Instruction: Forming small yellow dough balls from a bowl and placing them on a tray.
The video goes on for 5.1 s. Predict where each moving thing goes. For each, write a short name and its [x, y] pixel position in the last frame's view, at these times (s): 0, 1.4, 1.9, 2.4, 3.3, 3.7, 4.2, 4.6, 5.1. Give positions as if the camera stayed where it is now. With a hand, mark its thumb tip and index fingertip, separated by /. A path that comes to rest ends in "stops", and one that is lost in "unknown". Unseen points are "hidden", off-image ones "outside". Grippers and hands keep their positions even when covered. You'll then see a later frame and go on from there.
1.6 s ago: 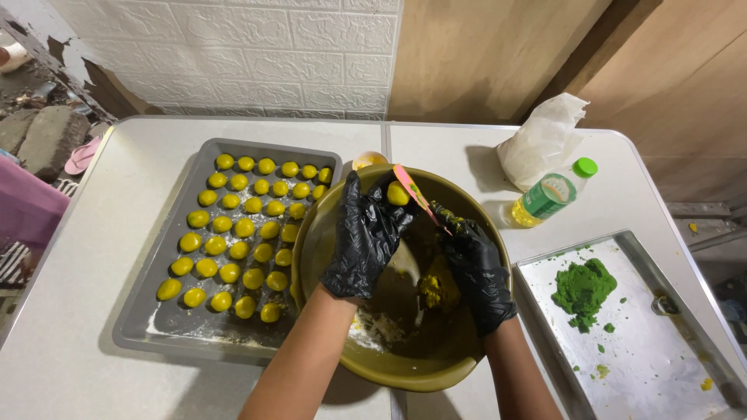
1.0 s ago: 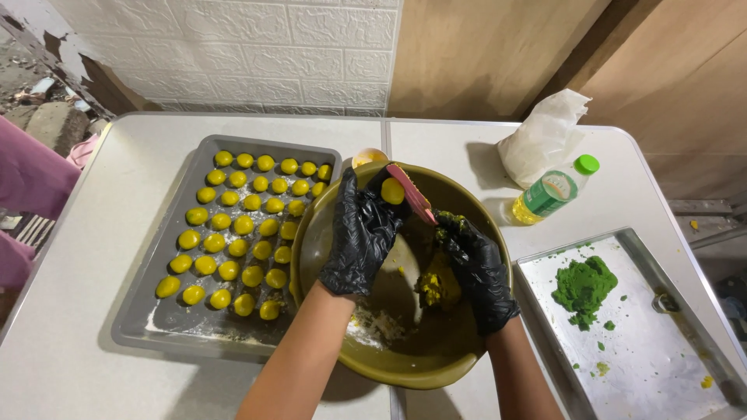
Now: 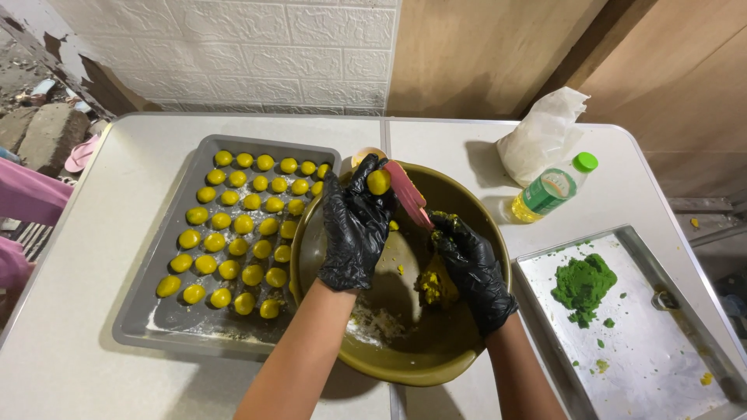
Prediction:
pink spatula: [412, 201] [412, 202] [430, 191] [411, 203] [405, 206] [420, 199] [421, 193] [425, 190] [437, 181]
yellow dough ball: [378, 182] [387, 189] [390, 191] [385, 191] [381, 192] [380, 191] [398, 179] [406, 184] [393, 178]
left hand: [326, 171]/[369, 157] [341, 167]/[376, 161] [344, 164]/[388, 163] [346, 169]/[378, 166] [346, 169]/[373, 169] [336, 169]/[376, 167] [347, 168]/[392, 163] [398, 185]/[400, 181] [396, 181]/[393, 176]
right hand: [433, 236]/[432, 217] [432, 240]/[430, 225] [439, 222]/[439, 205] [430, 243]/[426, 224] [433, 249]/[428, 226] [430, 239]/[432, 213] [431, 236]/[434, 214] [441, 228]/[447, 206] [443, 223]/[452, 201]

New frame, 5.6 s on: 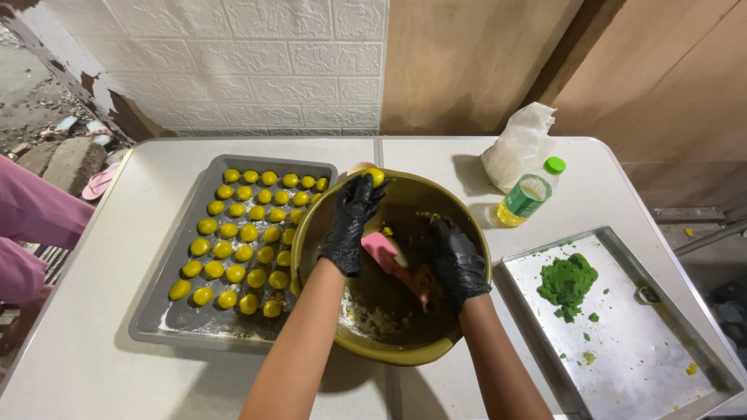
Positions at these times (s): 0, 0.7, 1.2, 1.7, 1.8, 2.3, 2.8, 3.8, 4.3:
yellow dough ball: [373, 177] [433, 211] [343, 197] [313, 258] [308, 268] [288, 309] [289, 310] hidden hidden
left hand: [376, 175]/[376, 176] [451, 222]/[432, 196] [351, 209]/[337, 178] [282, 305]/[281, 278] [292, 304]/[290, 276] [285, 298]/[285, 269] [281, 306]/[269, 264] [370, 217]/[353, 174] [369, 216]/[353, 176]
right hand: [415, 259]/[420, 231] [426, 218]/[445, 204] [414, 270]/[431, 240] [416, 300]/[424, 287] [414, 301]/[422, 289] [417, 302]/[423, 293] [422, 290]/[425, 275] [434, 244]/[438, 226] [413, 250]/[417, 231]

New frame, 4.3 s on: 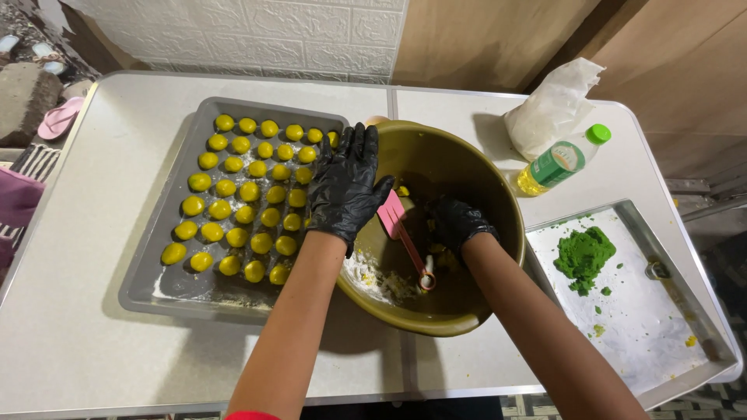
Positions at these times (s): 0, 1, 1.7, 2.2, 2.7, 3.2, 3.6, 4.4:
right hand: [429, 215]/[432, 194] [403, 195]/[400, 182] [431, 215]/[429, 195] [433, 214]/[433, 189] [441, 222]/[444, 191] [450, 227]/[451, 201] [459, 232]/[458, 207] [444, 193]/[445, 162]

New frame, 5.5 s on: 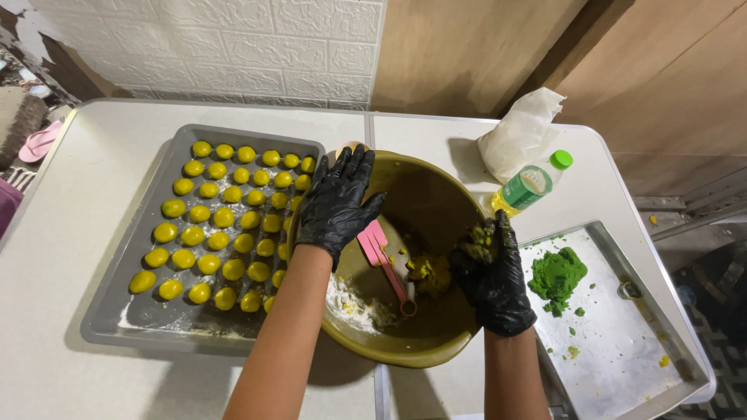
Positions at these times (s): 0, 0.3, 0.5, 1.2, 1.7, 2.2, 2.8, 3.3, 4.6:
small piece of yellow dough: [480, 241] [467, 242] [467, 220] [448, 224] [485, 253] [488, 233] [453, 223] [482, 250] [446, 228]
left hand: [384, 195]/[372, 152] [384, 196]/[372, 152] [384, 195]/[372, 154] [382, 195]/[372, 153] [382, 196]/[370, 154] [381, 196]/[371, 155] [382, 195]/[372, 154] [383, 196]/[373, 155] [388, 205]/[388, 168]
right hand: [501, 214]/[486, 228] [504, 208]/[467, 228] [501, 214]/[474, 218] [487, 205]/[458, 210] [506, 212]/[498, 249] [510, 215]/[481, 219] [464, 215]/[449, 211] [498, 212]/[492, 242] [455, 226]/[459, 202]

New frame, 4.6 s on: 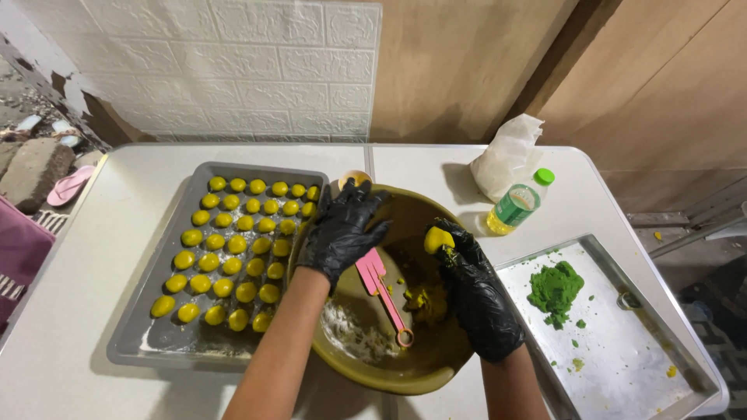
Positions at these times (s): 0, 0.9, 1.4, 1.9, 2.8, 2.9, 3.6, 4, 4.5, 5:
small piece of yellow dough: [438, 240] [423, 226] [427, 228] [424, 230] [396, 205] [404, 211] [468, 249] [456, 238] [447, 242] [438, 242]
left hand: [387, 224]/[385, 191] [430, 236]/[424, 208] [432, 241]/[427, 209] [426, 240]/[421, 204] [402, 209]/[385, 180] [410, 217]/[395, 185] [393, 208]/[397, 187] [402, 219]/[391, 192] [402, 221]/[396, 195] [427, 234]/[431, 221]
right hand: [445, 237]/[448, 217] [430, 231]/[437, 218] [429, 229]/[437, 219] [428, 228]/[437, 216] [420, 242]/[438, 223] [417, 246]/[438, 224] [479, 219]/[471, 244] [457, 225]/[445, 231] [455, 229]/[444, 231] [442, 231]/[447, 219]

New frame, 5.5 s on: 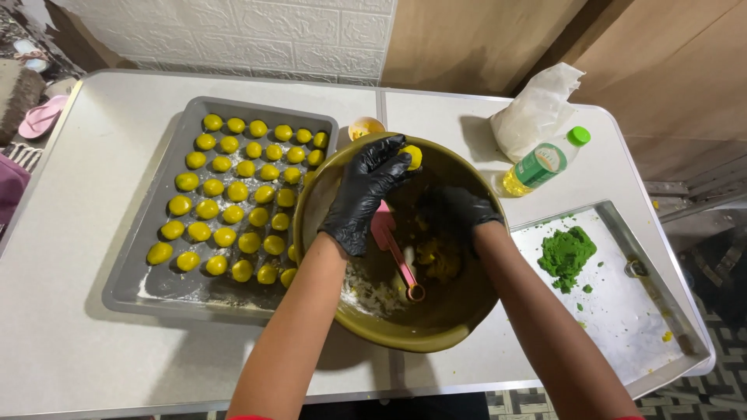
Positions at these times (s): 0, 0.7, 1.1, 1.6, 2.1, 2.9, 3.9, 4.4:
small piece of yellow dough: [411, 157] [422, 160] [419, 159] [420, 160] [481, 194] [495, 206] [501, 216] [493, 196]
left hand: [419, 159]/[405, 139] [429, 167]/[416, 139] [425, 165]/[413, 139] [428, 165]/[416, 137] [454, 180]/[447, 127] [407, 199]/[385, 149] stops
right hand: [453, 190]/[457, 178] [463, 212]/[465, 203] [441, 182]/[444, 172] [446, 172]/[446, 164] [490, 174]/[476, 174] [507, 179]/[491, 179] [520, 178]/[511, 206] [510, 177]/[486, 174]

